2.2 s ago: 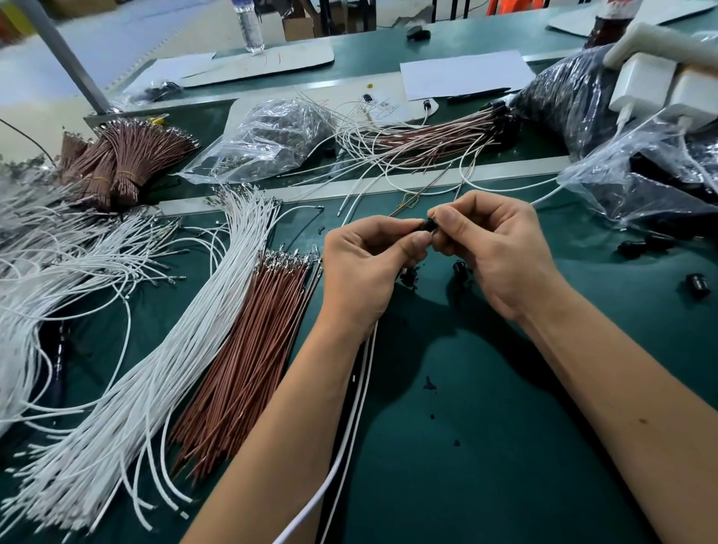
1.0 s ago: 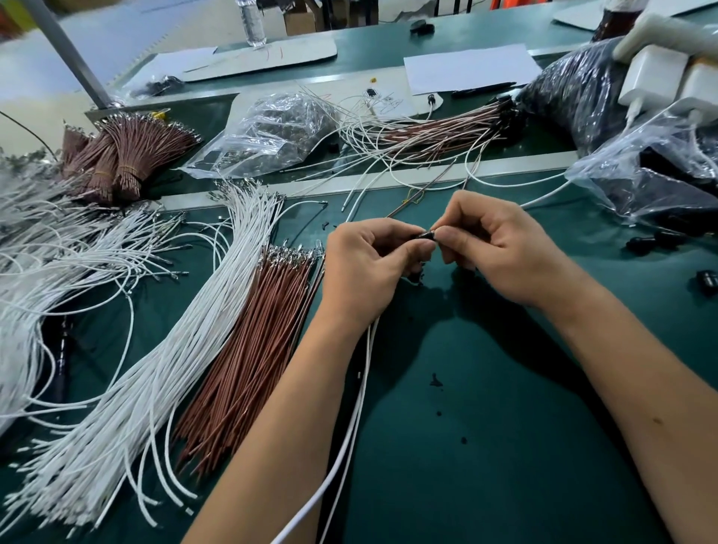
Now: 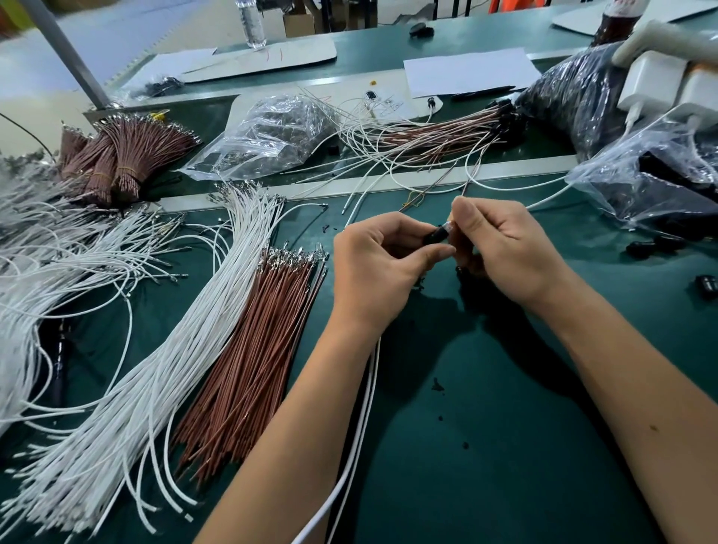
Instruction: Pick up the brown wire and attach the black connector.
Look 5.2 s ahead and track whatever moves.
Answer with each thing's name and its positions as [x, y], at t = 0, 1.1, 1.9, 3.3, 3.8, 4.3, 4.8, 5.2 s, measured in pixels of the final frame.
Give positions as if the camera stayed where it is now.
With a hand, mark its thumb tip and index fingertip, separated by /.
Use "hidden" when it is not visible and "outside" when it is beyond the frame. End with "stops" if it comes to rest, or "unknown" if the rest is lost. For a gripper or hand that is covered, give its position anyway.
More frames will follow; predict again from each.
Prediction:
small black connector: [436, 234] [440, 245] [411, 217] [418, 217] [420, 210] [422, 210] [425, 211] [427, 216]
brown wire: hidden hidden hidden [458, 353] [448, 329] [451, 326] [450, 326] [446, 326]
thin white wire: [363, 432] [360, 433] [365, 415] [462, 375] [444, 374] [466, 374] [458, 375] [460, 376]
left hand: [451, 251]/[434, 241] [446, 259]/[434, 255] [426, 238]/[413, 217] [431, 241]/[417, 216] [433, 235]/[420, 185] [435, 237]/[423, 183] [440, 236]/[428, 187] [440, 238]/[428, 197]
right hand: [452, 198]/[453, 247] [437, 217]/[470, 250] [458, 238]/[440, 229] [421, 234]/[420, 231] [421, 222]/[423, 213] [431, 216]/[426, 211] stops

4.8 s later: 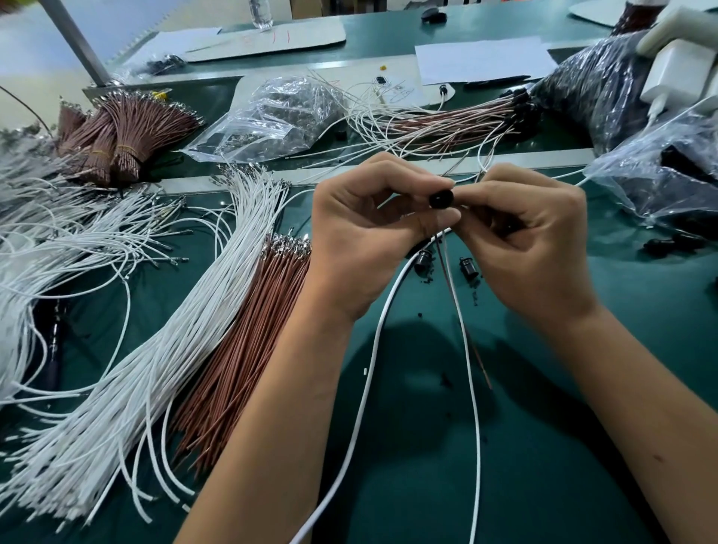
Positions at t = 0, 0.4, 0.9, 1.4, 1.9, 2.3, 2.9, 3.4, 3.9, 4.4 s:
small black connector: [441, 199] [442, 204] [441, 203] [447, 202] [447, 209] [460, 215] [415, 202] [419, 204] [436, 199] [443, 207]
brown wire: [462, 320] [457, 319] [469, 327] [485, 334] [486, 337] [487, 341] [527, 371] [524, 398] [500, 323] [500, 311]
thin white wire: [469, 370] [471, 372] [478, 376] [484, 377] [488, 376] [486, 383] [522, 367] [514, 375] [496, 372] [492, 379]
left hand: [456, 225]/[447, 171] [455, 227]/[446, 182] [450, 219]/[441, 190] [457, 218]/[448, 186] [465, 226]/[449, 184] [477, 235]/[452, 195] [431, 212]/[424, 203] [440, 218]/[426, 210] [454, 222]/[442, 188] [459, 221]/[444, 194]
right hand: [447, 202]/[443, 198] [448, 207]/[437, 201] [450, 210]/[436, 200] [441, 222]/[439, 214] [441, 226]/[441, 219] [443, 226]/[442, 214] [433, 225]/[436, 233] [428, 227]/[429, 237] [436, 214]/[432, 209] [437, 219]/[432, 211]

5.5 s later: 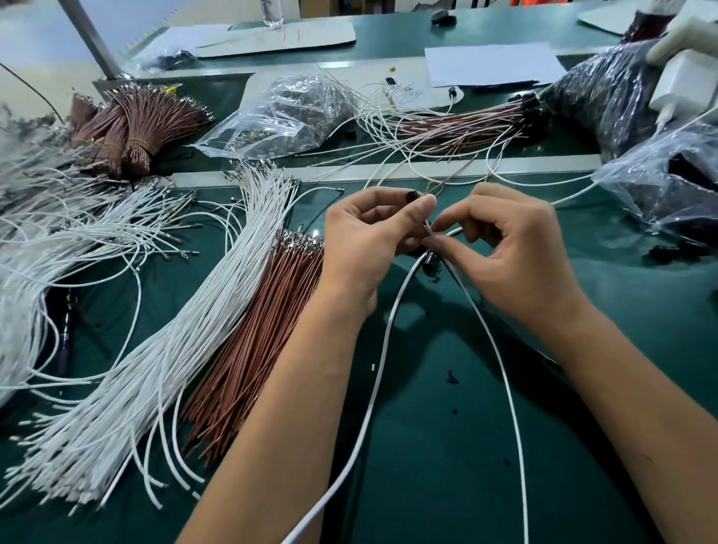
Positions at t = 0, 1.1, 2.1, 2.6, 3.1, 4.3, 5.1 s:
small black connector: [413, 197] [450, 197] [453, 200] [428, 180] [431, 206] [431, 218] [450, 201]
brown wire: [466, 289] [466, 305] [451, 238] [445, 207] [458, 254] hidden hidden
thin white wire: [505, 376] [492, 371] [507, 379] [537, 396] [529, 335] [538, 355] [467, 250]
left hand: [428, 206]/[420, 205] [466, 221]/[456, 190] [469, 224]/[458, 193] [434, 198]/[435, 189] [427, 204]/[431, 207] [431, 211]/[426, 215] [461, 223]/[453, 179]
right hand: [427, 236]/[438, 230] [441, 212]/[440, 214] [454, 205]/[445, 220] [450, 212]/[451, 227] [442, 218]/[437, 245] [435, 232]/[436, 250] [463, 207]/[448, 203]

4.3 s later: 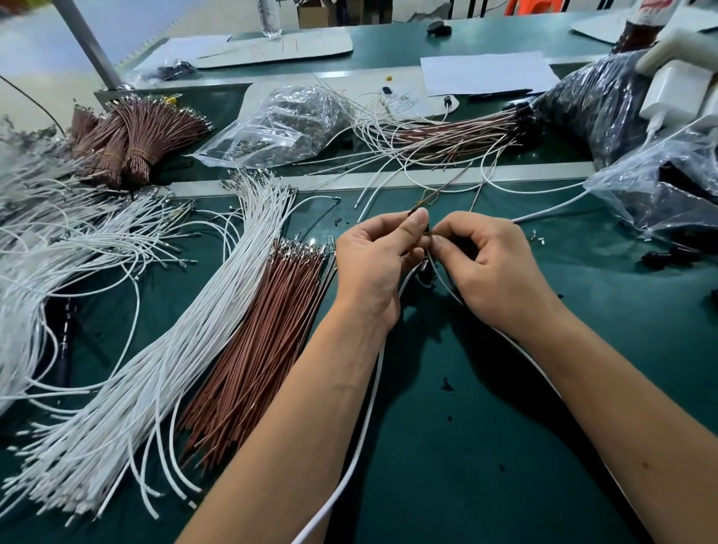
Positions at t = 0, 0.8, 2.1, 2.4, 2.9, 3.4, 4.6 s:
small black connector: [425, 227] [444, 210] [441, 206] [440, 216] [443, 207] [435, 211] [449, 221]
brown wire: hidden hidden [468, 267] hidden hidden hidden [451, 285]
thin white wire: [533, 362] [461, 259] [460, 257] [470, 258] [465, 260] [473, 230] [498, 316]
left hand: [426, 219]/[420, 223] [454, 232]/[445, 189] [452, 232]/[447, 190] [456, 241]/[445, 201] [457, 237]/[443, 196] [442, 232]/[427, 236] [441, 234]/[442, 240]
right hand: [430, 240]/[431, 258] [457, 216]/[441, 212] [450, 211]/[446, 208] [453, 211]/[449, 205] [451, 210]/[446, 205] [433, 227]/[442, 207] [457, 206]/[448, 213]

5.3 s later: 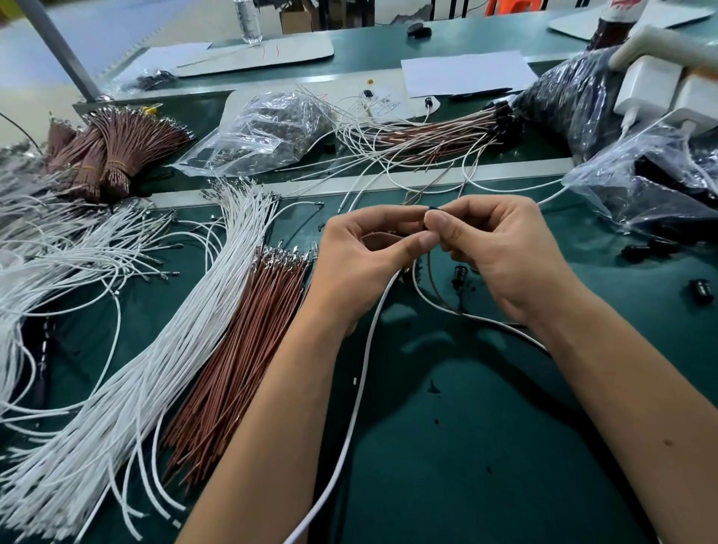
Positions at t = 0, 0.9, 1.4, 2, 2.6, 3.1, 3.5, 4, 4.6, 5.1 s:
small black connector: [432, 213] [408, 204] [408, 208] [416, 212] [414, 217] [408, 217] [405, 222] [409, 221] [410, 224] [409, 228]
brown wire: [435, 289] [436, 276] [445, 273] [446, 275] [446, 278] [445, 280] [442, 285] stops
thin white wire: [488, 321] [486, 314] [482, 299] [480, 299] [483, 302] [472, 301] [468, 303] [480, 310] stops
left hand: [433, 241]/[428, 215] [415, 228]/[409, 196] [417, 220]/[412, 202] [429, 230]/[412, 213] [398, 211]/[404, 208] [397, 206]/[397, 207] [395, 211]/[399, 213] [396, 208]/[398, 215] stops
right hand: [425, 216]/[424, 221] [412, 239]/[413, 242] [414, 243]/[415, 243] [413, 236]/[415, 242] [412, 237]/[408, 237] [413, 237]/[406, 239] [411, 239]/[408, 248] [409, 240]/[407, 249] [412, 247]/[409, 254] [413, 252]/[412, 262]

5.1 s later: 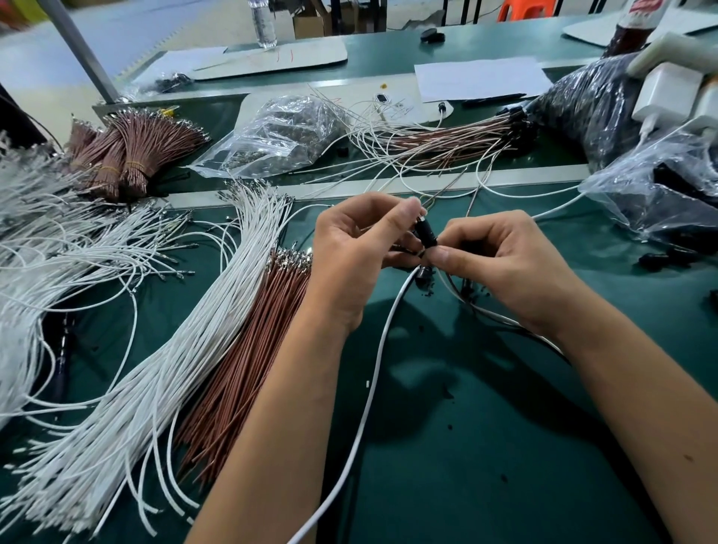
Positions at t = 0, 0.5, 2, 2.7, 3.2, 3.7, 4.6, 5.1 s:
small black connector: [425, 232] [426, 237] [425, 219] [432, 220] [443, 221] [445, 224] [441, 219] [444, 224]
thin white wire: [501, 319] [505, 322] [496, 312] [485, 295] [466, 274] [471, 241] [474, 285] [463, 271]
left hand: [412, 209]/[416, 221] [421, 218]/[419, 224] [445, 235]/[438, 232] [449, 241]/[437, 220] [461, 247]/[448, 208] [460, 250]/[449, 207] [454, 246]/[444, 218] [459, 249]/[449, 214]
right hand: [429, 257]/[427, 266] [423, 265]/[426, 267] [435, 247]/[430, 250] [433, 239]/[427, 239] [430, 233]/[442, 242] [430, 233]/[439, 222] [433, 232]/[433, 239] [433, 232]/[440, 233]

